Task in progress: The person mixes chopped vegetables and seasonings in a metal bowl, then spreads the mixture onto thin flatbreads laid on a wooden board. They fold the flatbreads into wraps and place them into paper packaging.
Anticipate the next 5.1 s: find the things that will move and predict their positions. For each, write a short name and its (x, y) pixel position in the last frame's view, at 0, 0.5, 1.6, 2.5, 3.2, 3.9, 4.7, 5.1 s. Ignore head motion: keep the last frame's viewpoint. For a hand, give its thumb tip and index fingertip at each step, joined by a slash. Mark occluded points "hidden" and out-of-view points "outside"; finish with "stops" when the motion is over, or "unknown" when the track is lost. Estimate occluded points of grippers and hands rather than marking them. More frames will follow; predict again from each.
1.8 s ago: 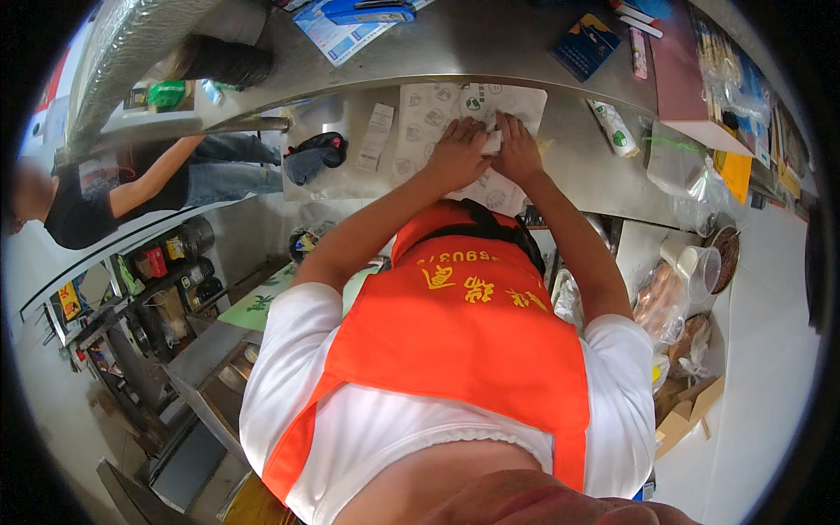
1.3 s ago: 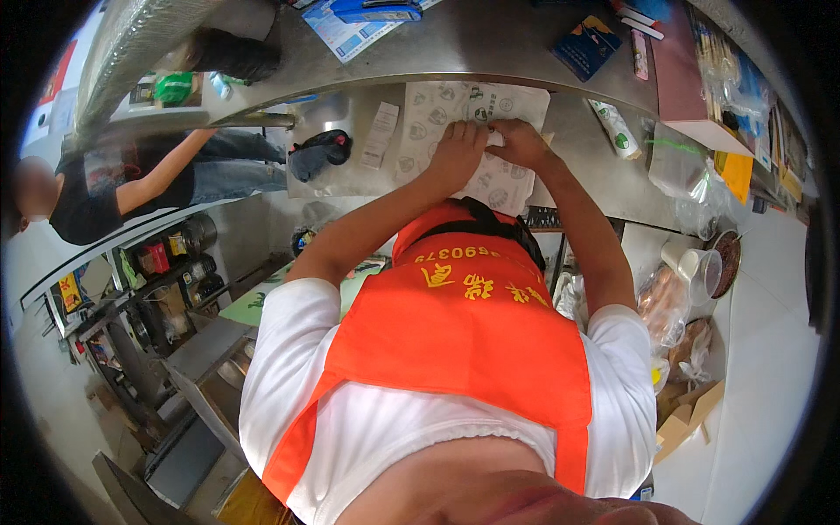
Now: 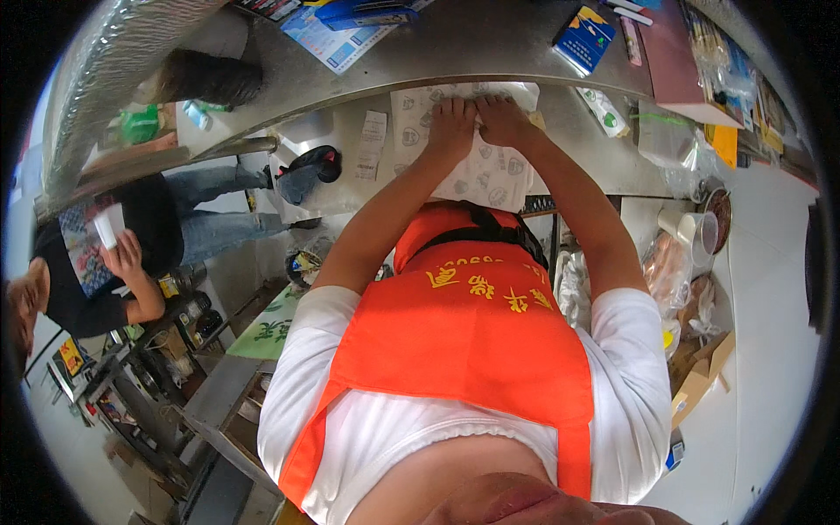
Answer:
flatbread wrap in printed paper: (483, 115) (461, 132) (457, 113) (480, 116) (480, 116) (491, 117) (487, 135) (505, 162)
clear plastic bag: hidden hidden (625, 135) (531, 191) (506, 169) (499, 183) (472, 185) (496, 186)
left hand: (468, 126)/(466, 104) (442, 136)/(441, 117) (440, 132)/(434, 104) (483, 159)/(534, 167) (516, 169)/(515, 175) (496, 144)/(488, 153) (486, 156)/(479, 112) (501, 171)/(503, 145)
right hand: (485, 129)/(480, 109) (469, 145)/(459, 120) (631, 153)/(625, 150) (593, 201)/(591, 205) (517, 178)/(526, 169) (522, 176)/(528, 153) (495, 147)/(490, 132) (499, 144)/(503, 130)

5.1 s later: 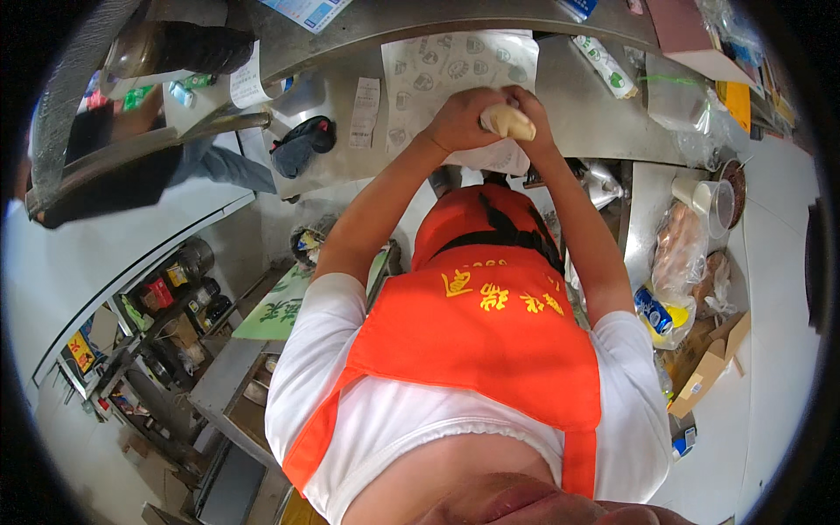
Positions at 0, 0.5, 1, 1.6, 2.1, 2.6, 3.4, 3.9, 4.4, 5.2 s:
flatbread wrap in printed paper: (504, 121) (500, 116) (494, 112) (437, 80) (485, 111) hidden hidden hidden hidden (464, 71)
flatbread wrap in printed paper: (604, 66) (604, 66) (604, 66) (604, 66) (604, 66) (604, 66) (558, 135) (514, 98) hidden hidden
clear plastic bag: (496, 147) (507, 142) (485, 149) (439, 119) (494, 116) (487, 114) (497, 120) (502, 124) (490, 109) (468, 84)
left hand: (500, 130)/(500, 103) (488, 120)/(491, 103) (497, 114)/(498, 101) (470, 72)/(475, 65) (477, 123)/(487, 99) (470, 117)/(469, 95) (547, 134)/(561, 107) (493, 107)/(498, 77) (487, 107)/(489, 80) (398, 88)/(405, 91)
right hand: (497, 105)/(501, 90) (528, 97)/(530, 95) (477, 117)/(490, 89) (469, 191)/(475, 183) (508, 103)/(519, 90) (485, 105)/(480, 95) (508, 100)/(508, 88) (533, 91)/(522, 76) (500, 84)/(494, 69) (501, 106)/(483, 105)

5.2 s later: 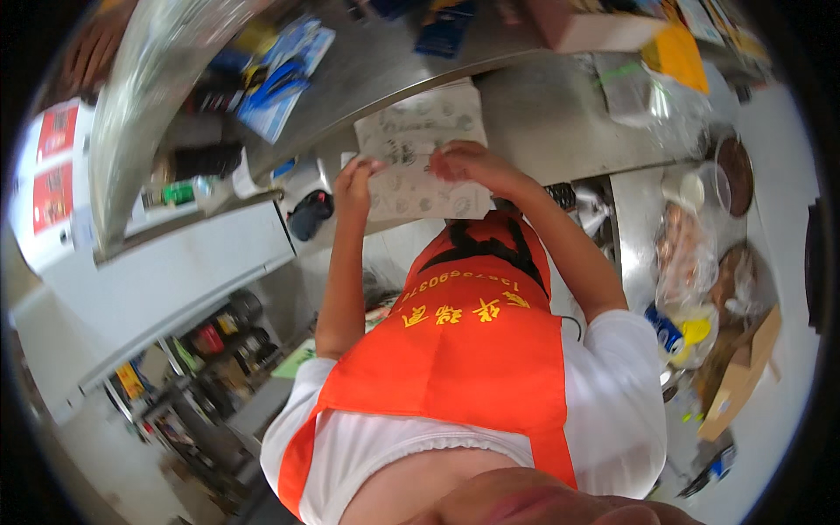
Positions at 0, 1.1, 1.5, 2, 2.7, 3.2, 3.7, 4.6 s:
clear plastic bag: (408, 151) (423, 156) (420, 154) (419, 171) (413, 128) stops
yellow takeaway bag: (675, 56) (675, 56) (675, 56) (675, 56) (675, 56) (661, 21) (575, 151) (558, 141)
left hand: (360, 165)/(369, 165) (422, 157)/(411, 145) (399, 155)/(396, 154) (409, 156)/(413, 154) (433, 171)/(407, 140) (436, 162)/(409, 133) (514, 166)/(525, 171) (462, 163)/(428, 129)
right hand: (443, 161)/(431, 163) (423, 162)/(410, 147) (470, 139)/(460, 137) (419, 165)/(410, 153) (634, 78)/(635, 80) outside (539, 189)/(544, 185) (574, 114)/(585, 106)

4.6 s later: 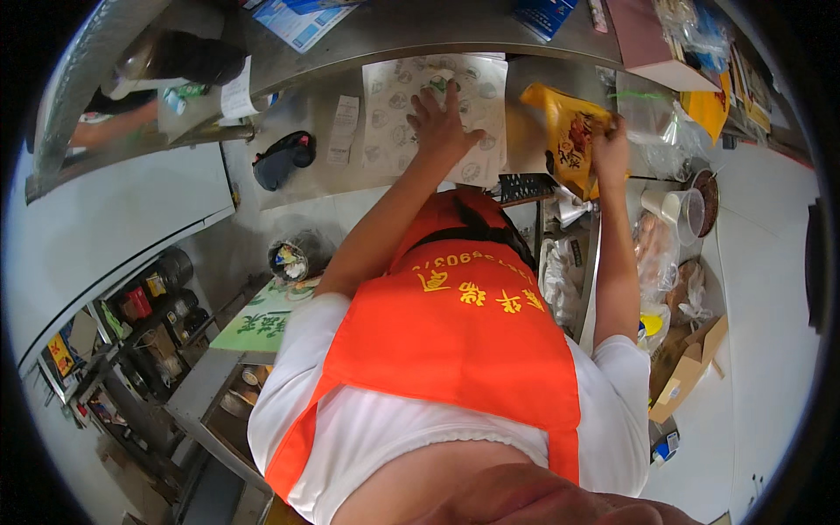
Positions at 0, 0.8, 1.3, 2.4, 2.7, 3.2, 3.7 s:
flatbread wrap in printed paper: (434, 94) (458, 151) hidden hidden hidden hidden hidden
flatbread wrap in printed paper: (430, 80) (474, 141) hidden hidden hidden hidden hidden
clear plastic bag: (434, 89) (468, 148) hidden hidden hidden hidden hidden
yellow takeaway bag: (572, 135) (433, 105) (442, 105) (424, 137) stops
white paper receipt: (343, 129) (343, 129) (347, 113) (266, 112) (267, 110) (263, 111) (258, 119)
left hand: (475, 131)/(452, 89) (456, 117)/(465, 102) (366, 121)/(360, 116) (265, 134)/(275, 140) (264, 125)/(274, 134) stops
right hand: (596, 117)/(604, 113) (459, 132)/(461, 111) (428, 137)/(417, 123) (276, 71)/(278, 62) (267, 70)/(265, 56) (267, 76)/(264, 59) (262, 96)/(255, 83)

